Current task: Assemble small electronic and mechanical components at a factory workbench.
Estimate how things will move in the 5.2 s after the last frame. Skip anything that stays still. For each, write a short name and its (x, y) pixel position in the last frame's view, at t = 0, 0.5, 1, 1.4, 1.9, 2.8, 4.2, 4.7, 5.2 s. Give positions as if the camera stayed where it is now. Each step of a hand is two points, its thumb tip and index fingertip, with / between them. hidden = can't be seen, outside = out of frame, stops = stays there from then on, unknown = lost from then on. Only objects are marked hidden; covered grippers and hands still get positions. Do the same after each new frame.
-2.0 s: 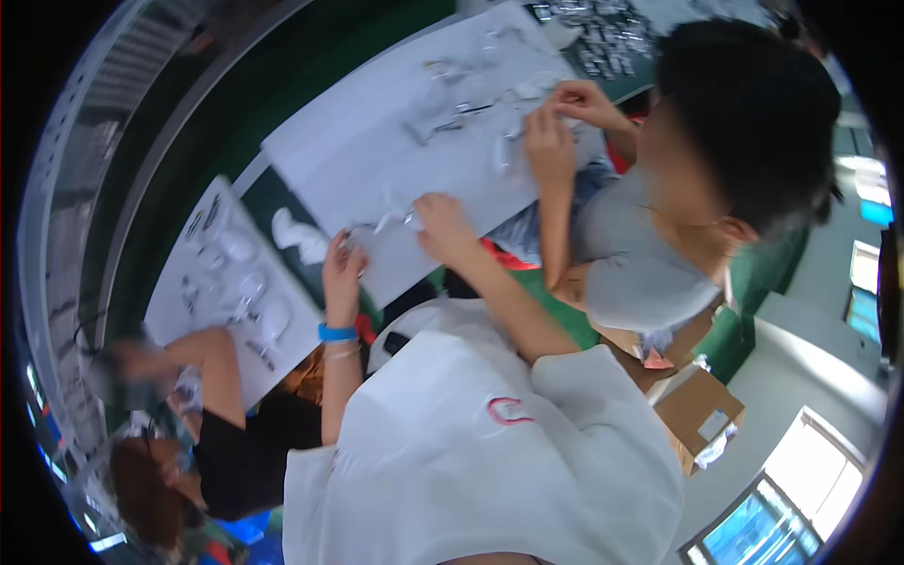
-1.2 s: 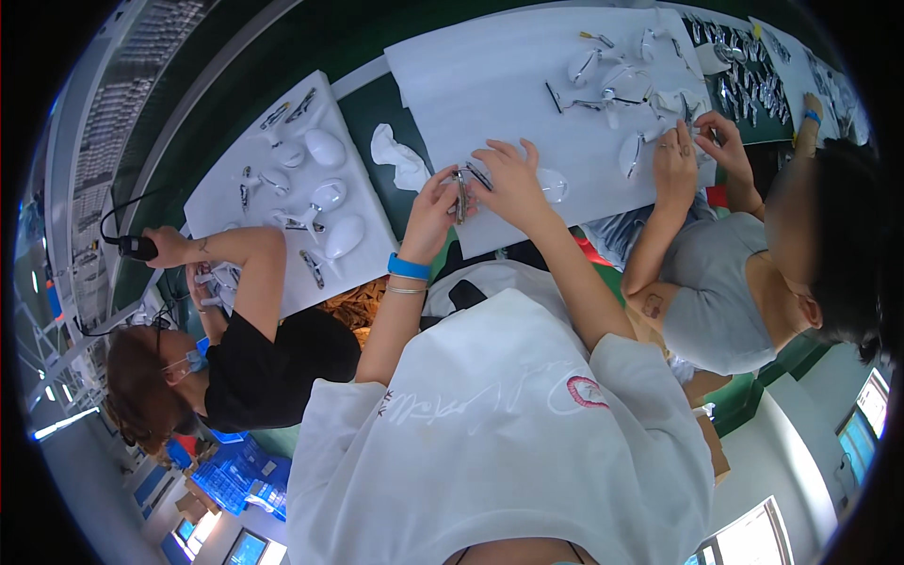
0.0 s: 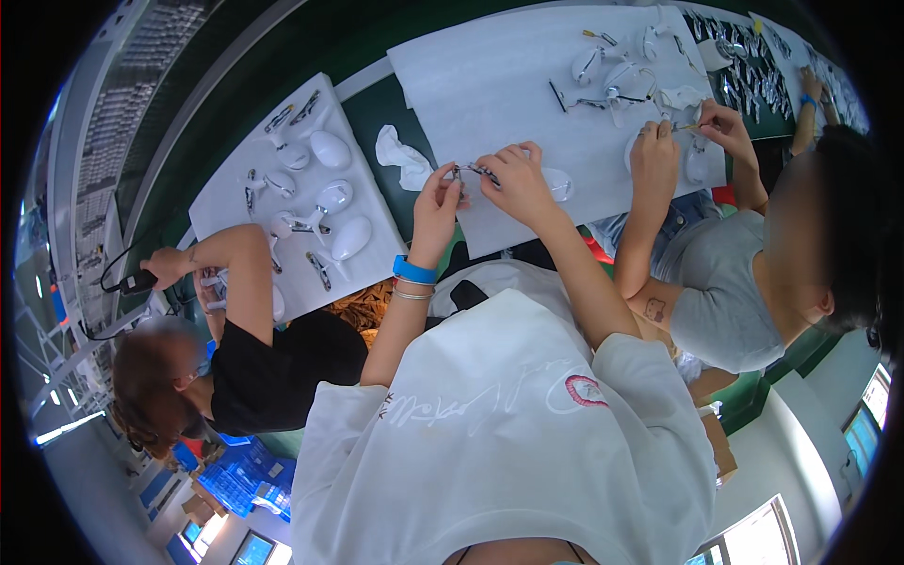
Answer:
chrome cover piece: (458, 186) (452, 174) (466, 191) (469, 185) (468, 177) (461, 175) (467, 191) (466, 198) (479, 202)
right hand: (488, 178)/(484, 168) (490, 185)/(481, 177) (484, 178)/(479, 167) (484, 173)/(483, 164) (482, 176)/(483, 167) (478, 182)/(477, 176) (514, 216)/(515, 217) (520, 196)/(524, 191) (514, 205)/(514, 201)

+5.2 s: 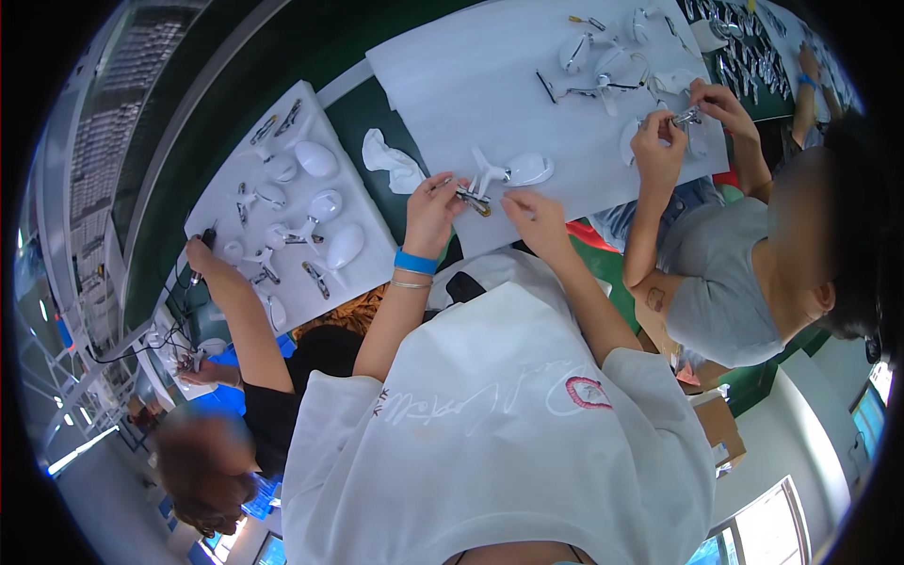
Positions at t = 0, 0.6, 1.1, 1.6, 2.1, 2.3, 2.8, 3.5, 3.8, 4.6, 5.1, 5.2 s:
left hand: (450, 183)/(452, 176) (453, 193)/(453, 185) (453, 194)/(452, 185) (465, 201)/(463, 184) (457, 189)/(464, 181) stops
right hand: (507, 202)/(508, 198) (494, 215)/(486, 217) (491, 224)/(485, 220) (492, 226)/(487, 221) (497, 224)/(491, 218) (496, 221)/(492, 215) stops

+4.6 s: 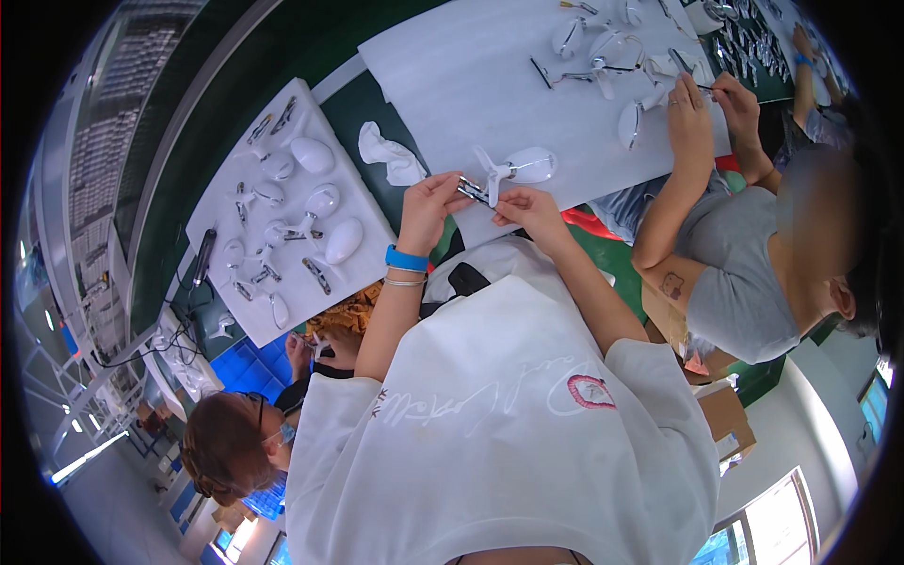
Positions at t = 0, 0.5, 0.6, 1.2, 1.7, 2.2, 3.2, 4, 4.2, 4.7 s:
left hand: (452, 178)/(463, 174) (457, 180)/(464, 175) (456, 179)/(463, 175) (469, 192)/(462, 165) stops
right hand: (499, 204)/(496, 202) (500, 204)/(497, 202) (500, 204)/(497, 202) (504, 209)/(501, 204) (534, 181)/(527, 147) (543, 179)/(531, 141) (508, 213)/(501, 215) stops

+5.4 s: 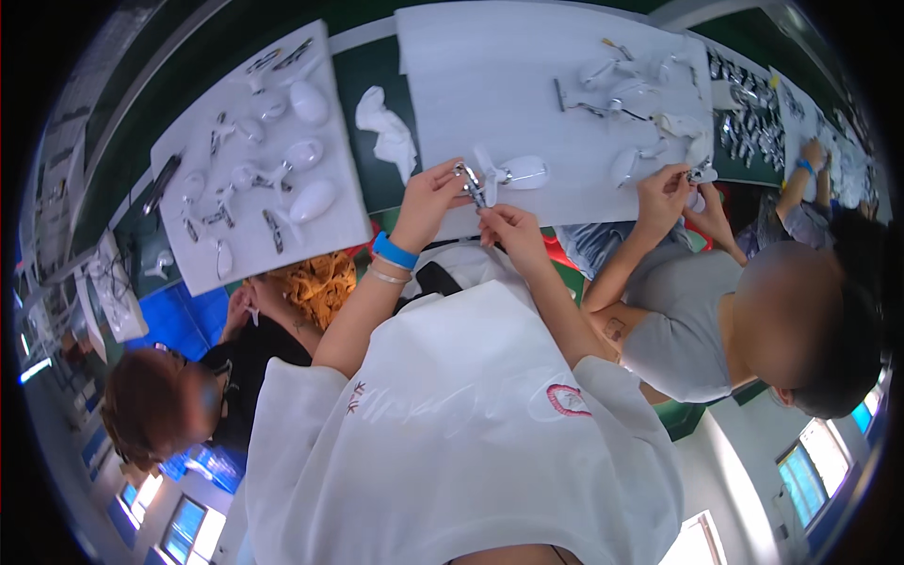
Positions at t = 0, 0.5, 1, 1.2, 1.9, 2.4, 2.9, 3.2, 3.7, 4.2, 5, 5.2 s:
white oval plastic body with Y-shaped stem: (517, 174) (522, 170) (531, 172) (535, 172) hidden hidden (409, 241) (379, 247) (371, 224) (363, 221) (340, 172) (256, 104)
chrome cover piece: (472, 186) (480, 178) (468, 177) (484, 160) hidden hidden (358, 237) (330, 248) (320, 237) (310, 225) (287, 182) (220, 138)
left hand: (463, 176)/(465, 161) (476, 167)/(477, 152) (472, 180)/(472, 158) (458, 187)/(462, 160) (448, 199)/(445, 172) (400, 231)/(391, 204) (369, 252)/(355, 220) (338, 256)/(322, 223) unknown
right hand: (485, 211)/(481, 222) (487, 208)/(479, 214) (482, 208)/(473, 200) (492, 212)/(503, 190) (468, 178)/(461, 138) (429, 222)/(416, 187) (409, 259)/(402, 222) (393, 265)/(391, 220) (373, 246)/(380, 199) (370, 242)/(379, 195) (347, 193)/(352, 144) (270, 119)/(273, 73)

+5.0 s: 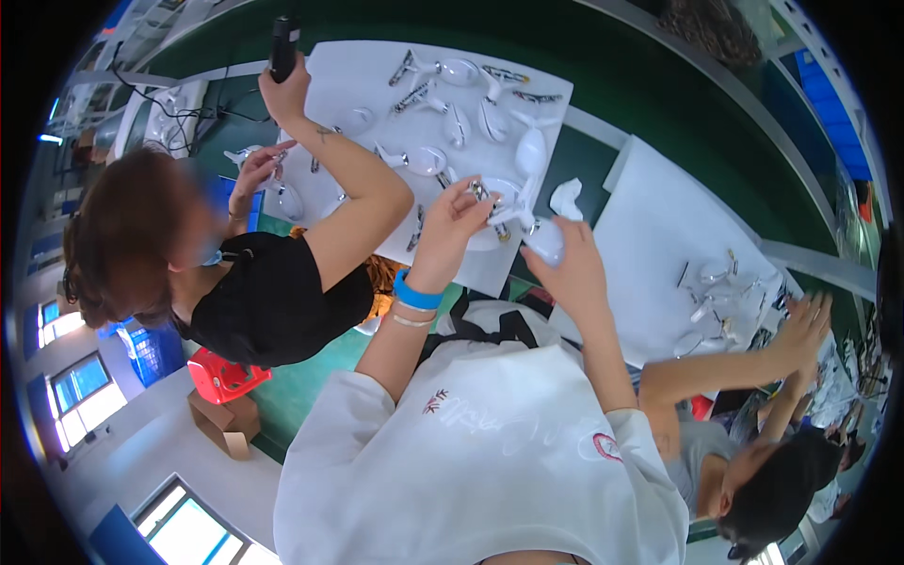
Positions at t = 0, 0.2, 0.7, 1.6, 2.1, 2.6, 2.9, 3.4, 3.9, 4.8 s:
white oval plastic body with Y-shaped stem: (538, 234) (514, 127) (398, 39) hidden hidden hidden hidden hidden hidden hidden
chrome cover piece: (487, 206) (456, 118) (361, 52) hidden hidden hidden hidden hidden hidden hidden
white oval plastic body with stem and wires: (689, 342) (689, 342) (689, 342) (689, 342) (689, 342) (689, 342) (686, 338) (678, 338) (641, 334) (633, 311)
left hand: (487, 205)/(484, 182) (459, 102)/(453, 94) (335, 44)/(348, 43) (354, 51)/(340, 74) (514, 85)/(477, 47) (587, 322)/(593, 314) (583, 329)/(585, 324) (574, 322)/(576, 320) (583, 290)/(587, 283) (590, 278)/(600, 268)
right hand: (530, 252)/(557, 220) (515, 148)/(537, 114) (398, 55)/(409, 32) (389, 73)/(394, 51) (520, 109)/(523, 103) (639, 350)/(642, 351) (660, 337)/(676, 349) (659, 335)/(669, 344) (623, 346)/(649, 333) (616, 325)/(639, 303)

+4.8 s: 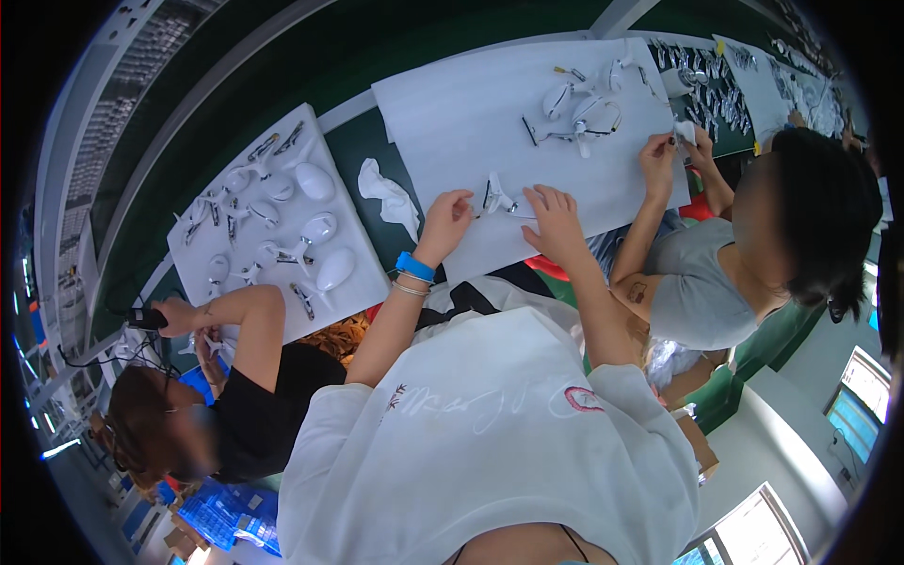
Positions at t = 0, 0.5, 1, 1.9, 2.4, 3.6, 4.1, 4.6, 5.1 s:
chrome cover piece: hidden hidden hidden hidden (582, 180) (582, 180) (582, 180) (564, 173) (425, 200)
left hand: (468, 212)/(470, 195) (457, 207)/(457, 200) (442, 210)/(440, 202) (433, 215)/(431, 209) (430, 215)/(432, 210) (425, 221)/(427, 214) (508, 180)/(522, 165) (558, 186)/(569, 179) (414, 205)/(416, 183)
right hand: (529, 228)/(527, 192) (487, 229)/(498, 180) (473, 221)/(473, 212) (472, 223)/(479, 219) (476, 220)/(481, 214) (473, 216)/(478, 212) (465, 218)/(471, 209) (460, 216)/(467, 195) (469, 216)/(475, 211)

